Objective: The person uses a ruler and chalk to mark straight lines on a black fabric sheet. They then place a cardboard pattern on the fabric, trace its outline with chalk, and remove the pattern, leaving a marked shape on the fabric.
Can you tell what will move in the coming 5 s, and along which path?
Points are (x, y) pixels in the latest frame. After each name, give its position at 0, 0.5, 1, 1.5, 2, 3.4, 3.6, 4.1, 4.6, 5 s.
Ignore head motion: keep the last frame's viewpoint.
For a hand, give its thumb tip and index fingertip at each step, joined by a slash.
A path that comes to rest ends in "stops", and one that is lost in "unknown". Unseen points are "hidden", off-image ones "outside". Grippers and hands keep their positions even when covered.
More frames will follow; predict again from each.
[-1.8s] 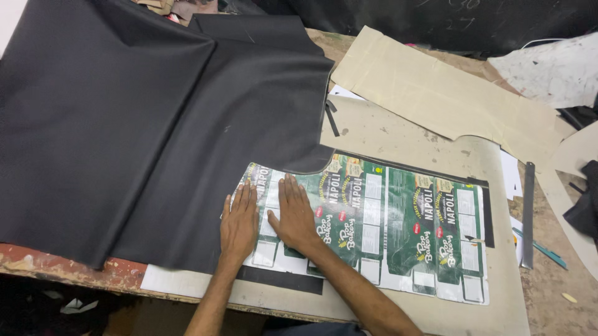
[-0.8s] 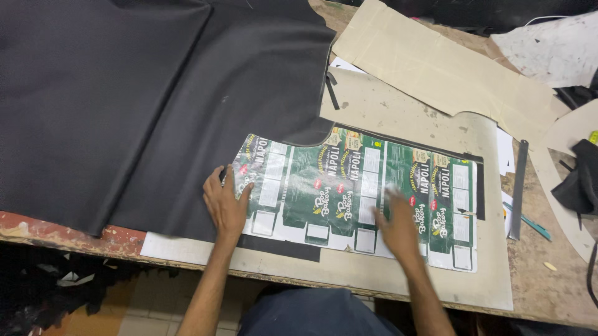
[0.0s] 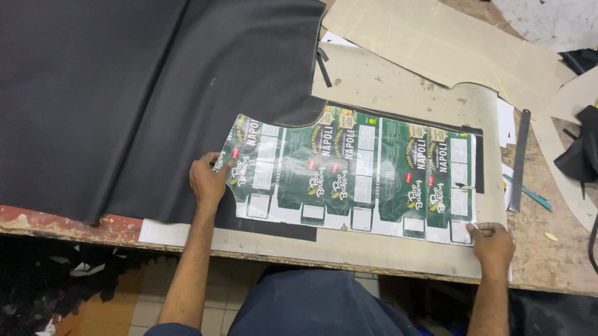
green printed cardboard pattern: (351, 175) (347, 174) (337, 177) (335, 171) (343, 173) (343, 175) (350, 174) (421, 107) (352, 61) (373, 37)
small pale yellow chalk: (551, 236) (551, 236) (551, 236) (547, 232) (330, 218) (385, 264) (348, 276) (421, 223) (426, 155) (450, 108)
left hand: (231, 163)/(221, 157) (227, 166)/(219, 161) (233, 171)/(222, 153) (230, 168)/(229, 158) (225, 167)/(225, 155) (227, 161)/(209, 140) (261, 129)/(262, 128) (348, 10)/(357, 40) outside outside
right hand: (468, 226)/(480, 230) (468, 229)/(476, 231) (462, 232)/(474, 233) (547, 240)/(552, 222) (339, 228)/(332, 219) (386, 269)/(387, 262) (349, 280)/(348, 274) (420, 229)/(415, 215) (417, 159)/(423, 157) (443, 108)/(449, 111)

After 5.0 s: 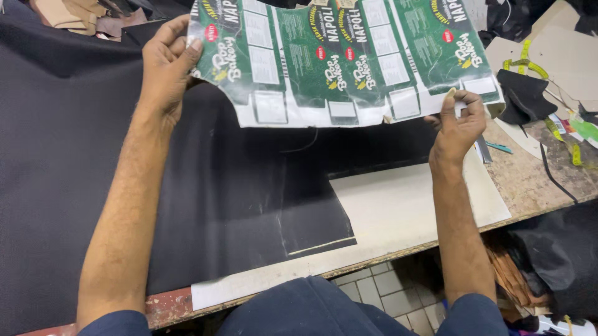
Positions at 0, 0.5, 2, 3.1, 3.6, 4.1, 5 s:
green printed cardboard pattern: (350, 56) (417, 55) stops
small pale yellow chalk: (451, 92) (415, 129) (444, 179) (444, 179) (443, 180) (428, 181) (419, 184)
steel ruler: (483, 147) (483, 147) (483, 147) (483, 147) (483, 147) (483, 147) (518, 128)
left hand: (202, 43)/(196, 20) (261, 192)/(259, 165) (208, 184)/(196, 165) (208, 183)/(199, 168) (208, 185)/(200, 169) (343, 207)/(339, 196) (534, 240)/(531, 245)
right hand: (450, 94)/(453, 95) (417, 132)/(417, 127) (445, 182)/(450, 176) (447, 180)/(451, 174) (447, 181)/(451, 174) (444, 183)/(447, 174) (493, 149)/(505, 143)

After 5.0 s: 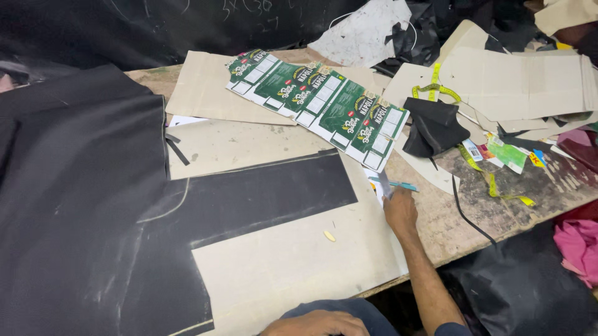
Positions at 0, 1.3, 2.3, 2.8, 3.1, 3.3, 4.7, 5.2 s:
green printed cardboard pattern: (316, 98) (316, 98) (316, 98) (311, 109) (305, 93) (298, 87) (205, 243) (205, 239)
steel ruler: (384, 182) (351, 196) (389, 181) (397, 192) (401, 199) stops
left hand: outside (353, 198)/(344, 163) (353, 276)/(353, 246) unknown
right hand: (383, 198)/(396, 191) (366, 231)/(366, 237) (432, 197)/(435, 199) (305, 149)/(305, 127) (303, 118)/(296, 103) (307, 95)/(301, 89) (248, 282)/(228, 273) (250, 277)/(230, 269)

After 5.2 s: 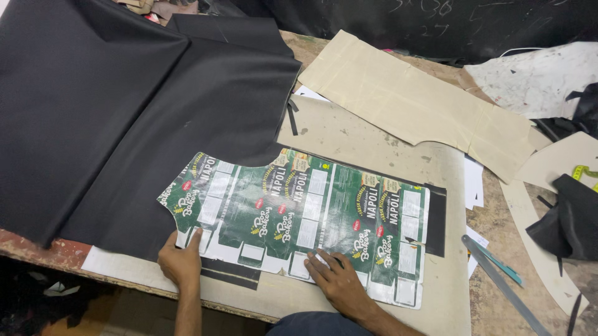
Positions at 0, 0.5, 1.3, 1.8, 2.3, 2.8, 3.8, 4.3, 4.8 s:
small pale yellow chalk: hidden hidden hidden hidden hidden hidden (324, 172) (292, 145) (342, 162)
left hand: (200, 232)/(188, 230) (201, 228)/(191, 230) (235, 225)/(218, 217) (283, 234)/(279, 222) (388, 311)/(378, 256) (356, 254)/(351, 246) (306, 199)/(290, 162) (308, 192)/(290, 153) (310, 187)/(292, 150)
right hand: (322, 278)/(309, 260) (320, 277)/(310, 261) (491, 271)/(489, 257) (420, 299)/(443, 288) (425, 284)/(434, 280) (413, 278)/(414, 266) (323, 175)/(323, 169) (295, 143)/(290, 137) (347, 160)/(341, 150)

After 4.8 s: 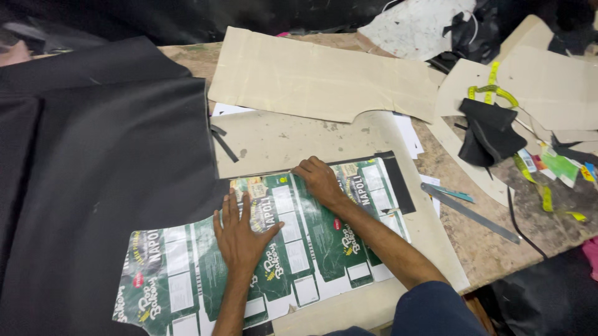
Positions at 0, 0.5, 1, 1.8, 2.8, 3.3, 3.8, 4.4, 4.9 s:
green printed cardboard pattern: (273, 247) (273, 247) (273, 247) (281, 237) (281, 240) (278, 245) (276, 247) (277, 247) (273, 250)
small pale yellow chalk: (292, 171) (369, 156) (422, 153) (383, 193) (380, 196) outside (301, 329) outside outside
left hand: (284, 225)/(244, 194) (286, 223)/(246, 192) (276, 222)/(248, 194) (160, 296)/(108, 294) (155, 309)/(114, 304) (155, 307)/(113, 296) (133, 304)/(114, 305) (132, 302)/(117, 303) (133, 307)/(108, 295)
right hand: (306, 178)/(296, 171) (378, 159)/(370, 157) (425, 157)/(425, 146) (386, 190)/(387, 187) (385, 192)/(387, 190) outside/(245, 335) (311, 311)/(310, 303) (310, 327)/(308, 318) (306, 331)/(302, 323)

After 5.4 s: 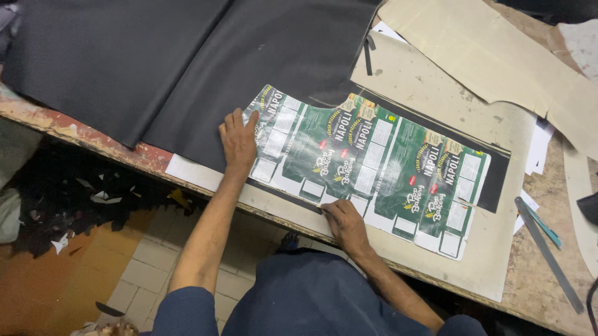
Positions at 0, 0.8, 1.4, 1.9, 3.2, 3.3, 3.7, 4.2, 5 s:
green printed cardboard pattern: (360, 163) (360, 163) (360, 163) (365, 171) (361, 167) (367, 167) (371, 169) stops
small pale yellow chalk: (320, 207) (246, 181) (390, 230) hidden (374, 246) stops
left hand: (247, 127)/(254, 110) (260, 128)/(254, 106) (270, 131)/(285, 114) (272, 134)/(289, 116) (253, 125)/(271, 106) (255, 128)/(273, 106) (268, 127)/(277, 104) (276, 135)/(263, 100) (270, 111)/(267, 102)
right hand: (324, 213)/(324, 208) (253, 186)/(248, 181) (385, 235)/(389, 225) (312, 165)/(340, 140) (264, 132)/(285, 105) (261, 137)/(282, 112) (274, 127)/(291, 103) (455, 234)/(495, 243) (484, 235)/(490, 241)

